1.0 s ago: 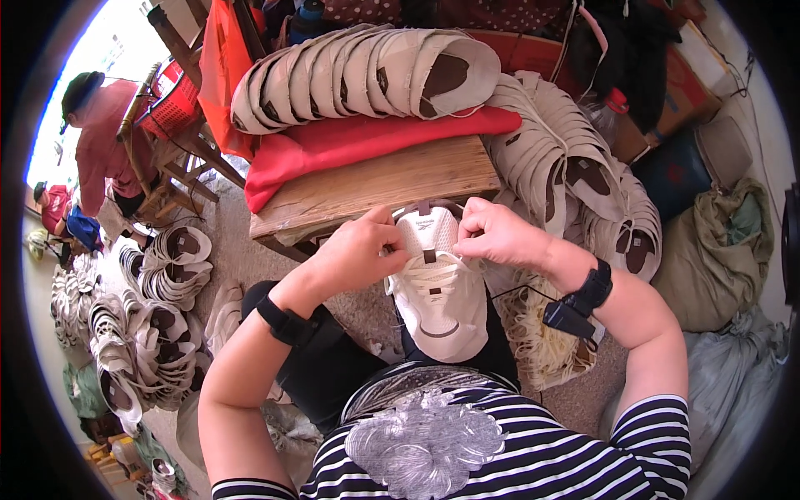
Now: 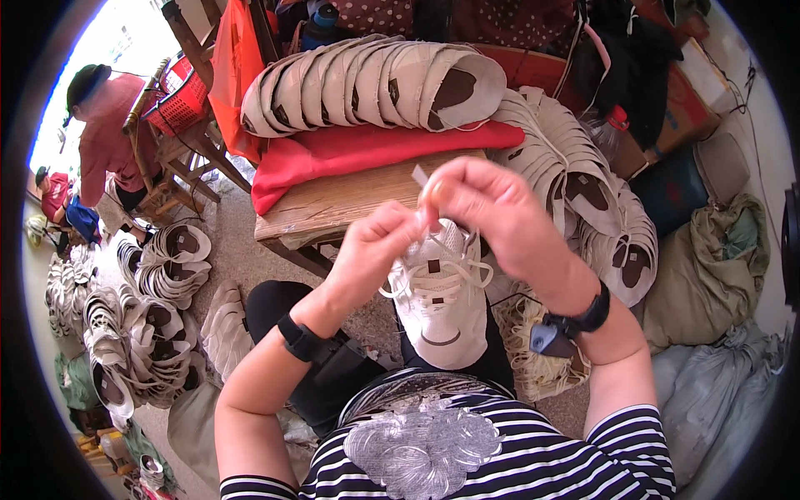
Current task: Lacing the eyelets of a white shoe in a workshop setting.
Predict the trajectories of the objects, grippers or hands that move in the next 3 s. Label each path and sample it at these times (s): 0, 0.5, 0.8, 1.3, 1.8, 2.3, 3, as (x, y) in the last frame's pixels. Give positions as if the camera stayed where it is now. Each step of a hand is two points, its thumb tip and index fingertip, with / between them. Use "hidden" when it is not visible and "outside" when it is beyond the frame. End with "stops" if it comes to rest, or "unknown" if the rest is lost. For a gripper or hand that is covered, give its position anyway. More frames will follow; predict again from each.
left hand: (420, 233)/(430, 237) (307, 225)/(321, 237) (375, 252)/(382, 259) (393, 263)/(384, 272) (397, 258)/(386, 255) (401, 254)/(400, 250) (403, 229)/(402, 217)
right hand: (443, 192)/(432, 206) (527, 209)/(522, 203) (484, 250)/(481, 248) (481, 253)/(478, 241) (474, 255)/(470, 237) (461, 250)/(472, 244) (451, 200)/(457, 203)

